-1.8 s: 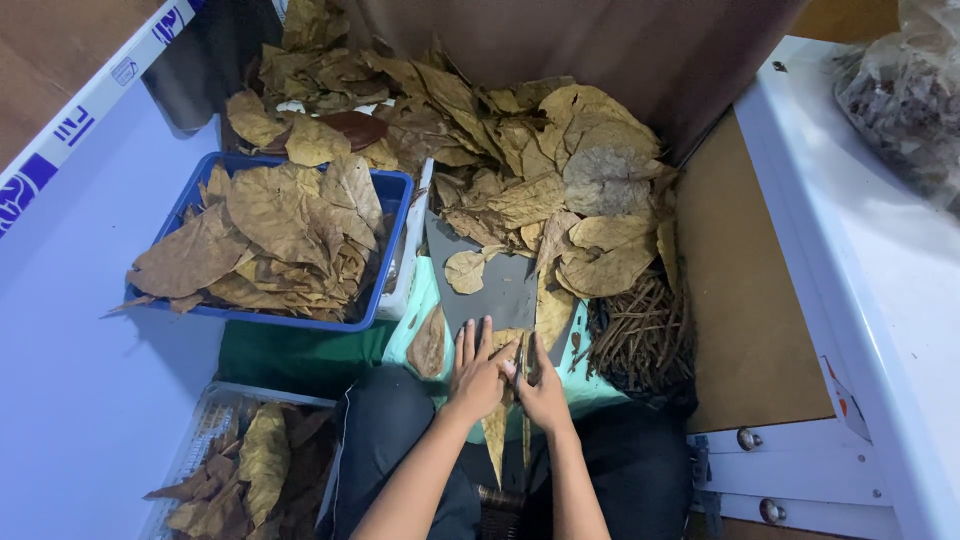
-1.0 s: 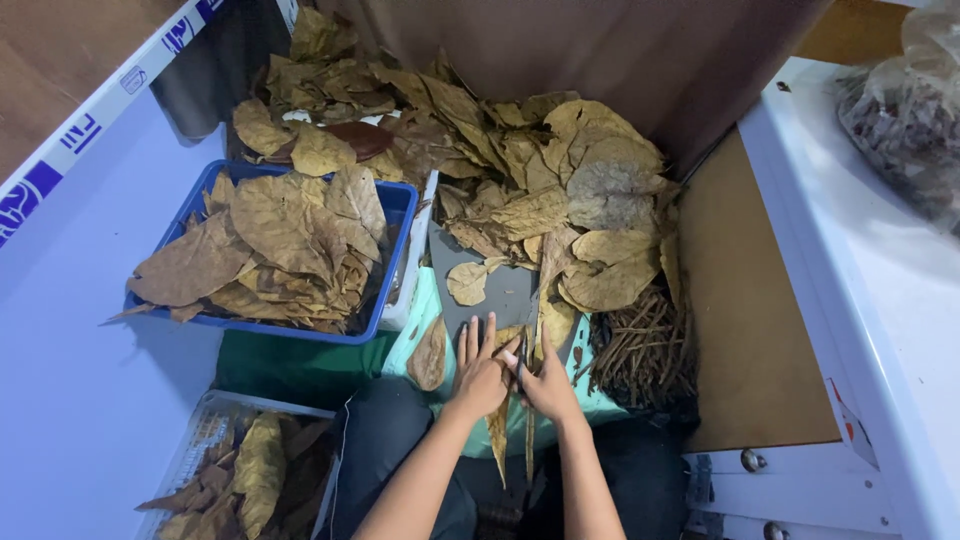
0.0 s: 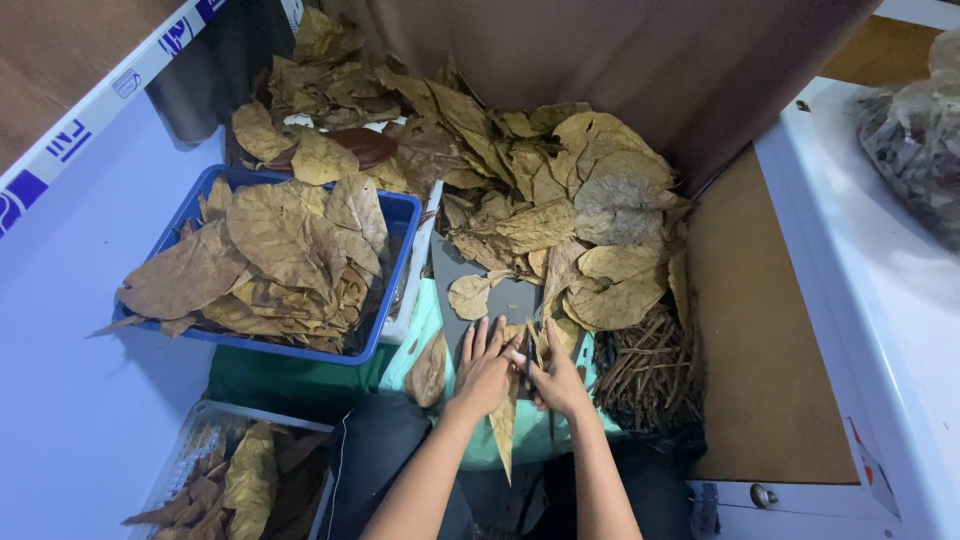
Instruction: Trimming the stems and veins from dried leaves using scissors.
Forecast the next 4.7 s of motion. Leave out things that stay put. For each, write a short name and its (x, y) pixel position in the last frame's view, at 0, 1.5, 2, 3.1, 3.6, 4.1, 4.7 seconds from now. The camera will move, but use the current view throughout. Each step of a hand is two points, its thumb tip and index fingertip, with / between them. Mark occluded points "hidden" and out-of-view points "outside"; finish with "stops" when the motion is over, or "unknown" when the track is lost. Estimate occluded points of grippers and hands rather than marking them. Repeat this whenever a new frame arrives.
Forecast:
black-handled scissors: (531, 353) (512, 447) (564, 333) (573, 350) (569, 335) (570, 342) (565, 343)
narrow yellow leaf half: (567, 333) (567, 333) (567, 333) (556, 353) (546, 331) (552, 310) (548, 316)
broad pointed yellow leaf half: (504, 393) (484, 365) stops
left hand: (505, 367)/(522, 334) (545, 266)/(559, 246) (545, 259)/(559, 230) (552, 366)/(563, 318) (527, 354)/(526, 312) (566, 380)/(562, 331) (547, 358)/(543, 323)
right hand: (514, 359)/(546, 324) (494, 431)/(558, 380) (548, 342)/(577, 332) (574, 345)/(580, 339) (571, 346)/(575, 338) (573, 349)/(577, 341) (561, 353)/(566, 338)

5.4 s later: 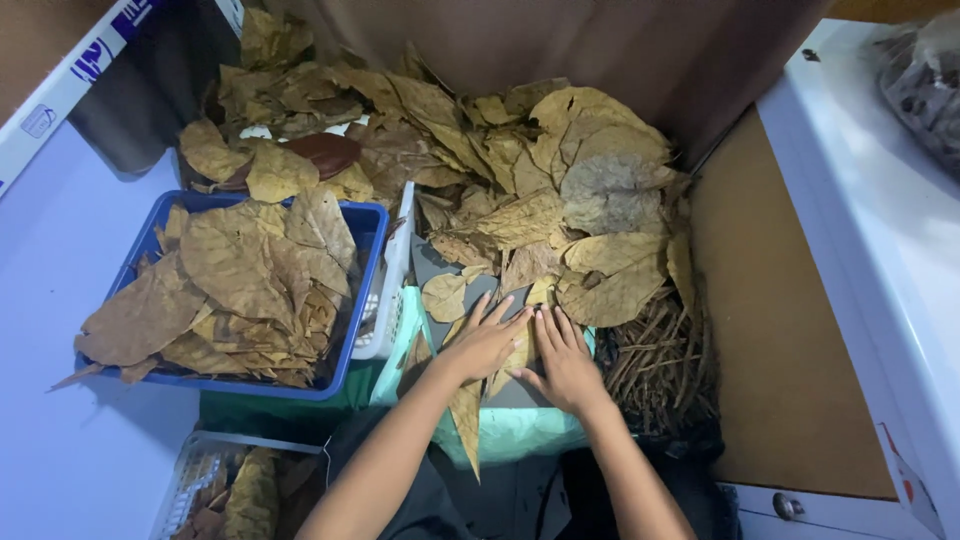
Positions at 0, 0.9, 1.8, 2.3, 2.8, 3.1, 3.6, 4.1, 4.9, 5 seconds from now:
narrow yellow leaf half: (523, 336) (521, 339) (533, 337) (482, 298) (203, 244) (209, 250) (206, 274) stops
broad pointed yellow leaf half: (463, 395) (463, 395) (463, 395) (463, 395) (463, 395) (463, 395) (463, 395) (472, 371) (481, 364) (490, 378)
left hand: (516, 341)/(534, 311) (514, 326)/(531, 301) (511, 328)/(539, 318) (477, 319)/(478, 277) (226, 282)/(216, 241) (235, 287)/(220, 252) (447, 395)/(465, 352) (470, 359)/(486, 325) (500, 398)/(509, 361) (511, 419)/(496, 405)
right hand: (510, 376)/(537, 318) (528, 365)/(532, 318) (521, 395)/(513, 330) (576, 439)/(503, 318) (239, 315)/(233, 286) (245, 316)/(243, 272) (484, 481)/(472, 365) (459, 466)/(439, 416) (509, 410)/(483, 351) (511, 404)/(482, 339)

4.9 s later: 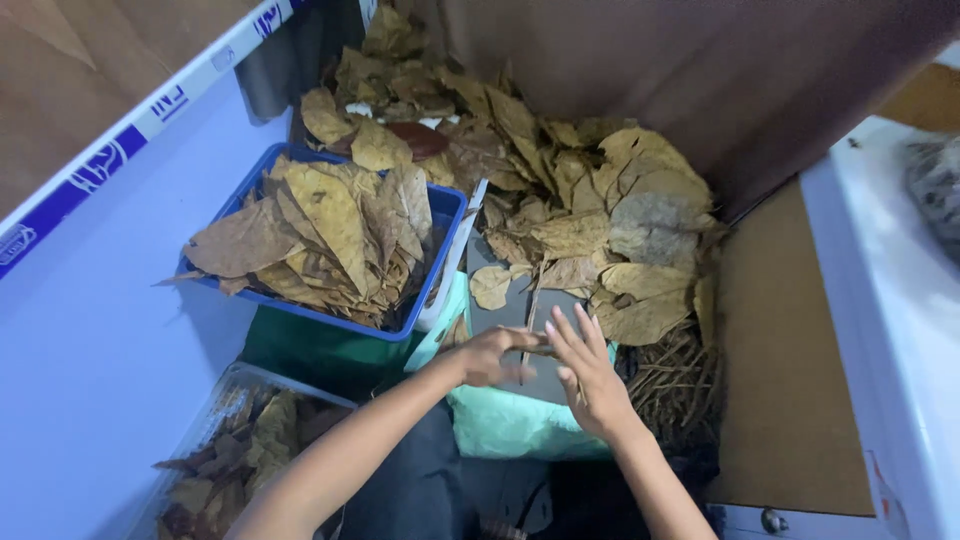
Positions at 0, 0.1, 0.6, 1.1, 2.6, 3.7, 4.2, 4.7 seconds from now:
broad pointed yellow leaf half: (525, 345) (536, 356) (405, 174) (333, 205) (325, 216) stops
thin leaf midrib stem: (531, 312) (531, 312) (531, 312) (531, 312) (537, 314) (682, 302) (730, 329) hidden
left hand: (542, 374)/(551, 347) (554, 390)/(537, 379) (407, 163)/(444, 157) (309, 207)/(342, 190) (544, 311)/(553, 287) (681, 304)/(689, 275) (724, 336)/(718, 316) (545, 351)/(545, 308)
right hand: (559, 377)/(543, 325) (569, 367)/(550, 312) (442, 297)/(415, 224) (331, 297)/(342, 246) (513, 389)/(516, 347) (662, 392)/(675, 355) (685, 394)/(705, 375) (578, 387)/(589, 353)

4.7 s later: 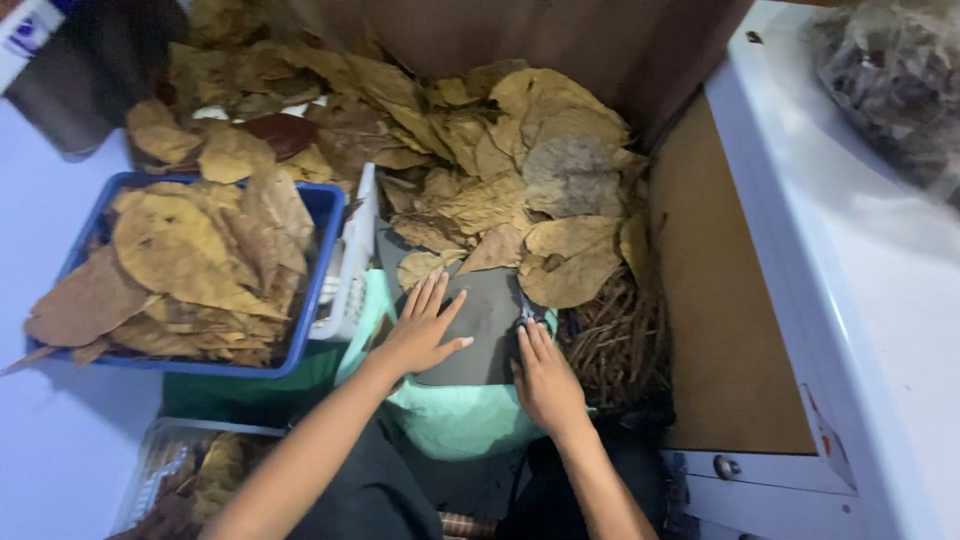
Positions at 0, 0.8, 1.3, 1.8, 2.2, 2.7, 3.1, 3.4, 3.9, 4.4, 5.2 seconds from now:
black-handled scissors: (526, 318) (503, 325) (505, 336) stops
left hand: (470, 340)/(465, 293) (479, 339)/(467, 290) (488, 321)/(472, 269) (486, 286)/(474, 233) (509, 292)/(504, 238) (531, 296)/(546, 253) (531, 294)/(545, 255) (519, 290)/(534, 244) (519, 214)/(521, 169) (500, 211)/(501, 161) (556, 138)/(548, 95)
right hand: (515, 368)/(521, 330) (462, 386)/(488, 337) (503, 328)/(535, 284) (519, 311)/(558, 246) (536, 298)/(564, 241) (555, 302)/(580, 248) (566, 300)/(592, 249) (508, 301)/(570, 244) (545, 209)/(582, 167) (552, 213)/(586, 187) (585, 157)/(621, 128)

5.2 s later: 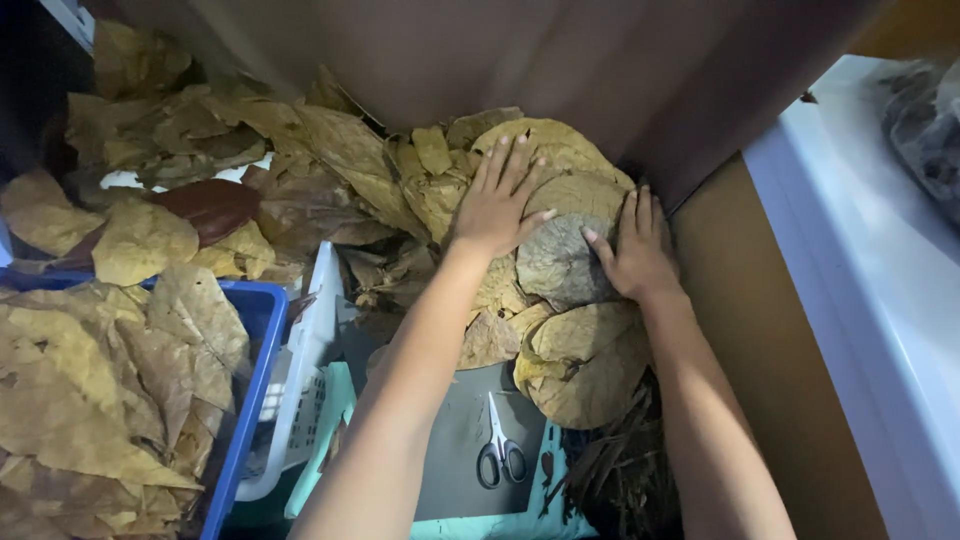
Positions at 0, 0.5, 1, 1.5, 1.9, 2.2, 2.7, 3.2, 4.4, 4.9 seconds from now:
rounded tan leaf with pointed tip: (573, 195) (565, 194) (516, 215) (511, 208) (516, 213) (503, 225) (474, 383) (382, 500) (376, 468) (366, 461)
left hand: (553, 212)/(542, 159) (543, 195)/(532, 194) (470, 212)/(463, 204) (464, 207)/(466, 187) (456, 215)/(431, 180) (467, 227)/(435, 193) (436, 389)/(390, 331) (456, 539)/(439, 452) (450, 525)/(447, 457) (442, 517)/(420, 445)
right hand: (589, 233)/(630, 195) (586, 242)/(629, 195) (497, 298)/(540, 227) (545, 284)/(584, 248) (531, 275)/(580, 239) (547, 254)/(585, 188) (567, 321)/(528, 279) (478, 460)/(457, 415) (484, 510)/(512, 454) (480, 524)/(492, 478)

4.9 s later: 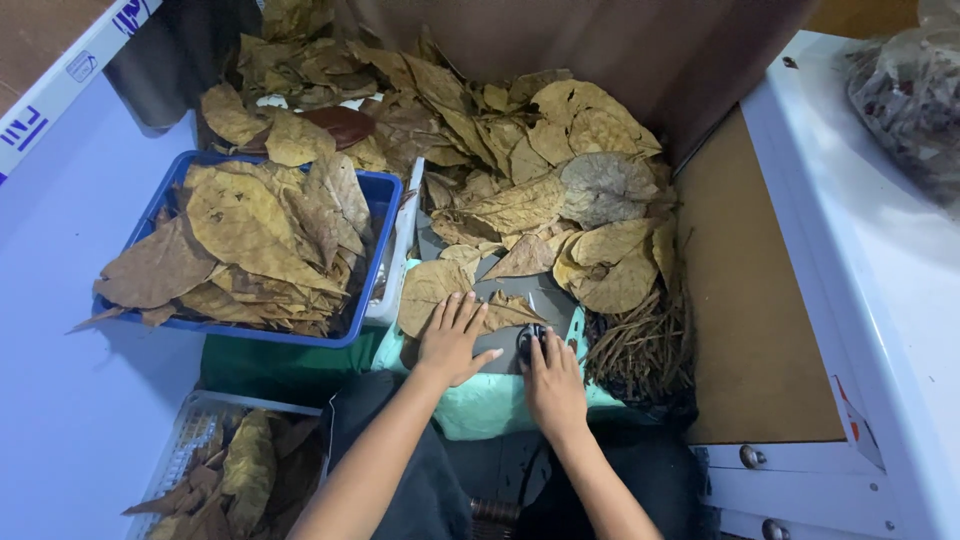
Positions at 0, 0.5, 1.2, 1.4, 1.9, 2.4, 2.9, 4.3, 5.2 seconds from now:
black-handled scissors: (533, 333) (529, 338) (539, 375) (548, 372) (554, 363) (548, 349) (550, 346) (551, 350) (539, 315)
left hand: (501, 349)/(483, 307) (512, 346)/(512, 303) (505, 348)/(511, 312) (503, 349)/(509, 313) (502, 349)/(509, 313) (502, 349)/(509, 313) (502, 349)/(509, 312) (501, 351)/(507, 314) (500, 359)/(507, 320)
right hand: (524, 369)/(535, 339) (522, 344)/(540, 329) (534, 399)/(545, 361) (553, 386)/(557, 359) (548, 354)/(565, 337) (541, 343)/(566, 326) (539, 335)/(563, 323) (540, 345)/(566, 324) (551, 329)/(550, 310)

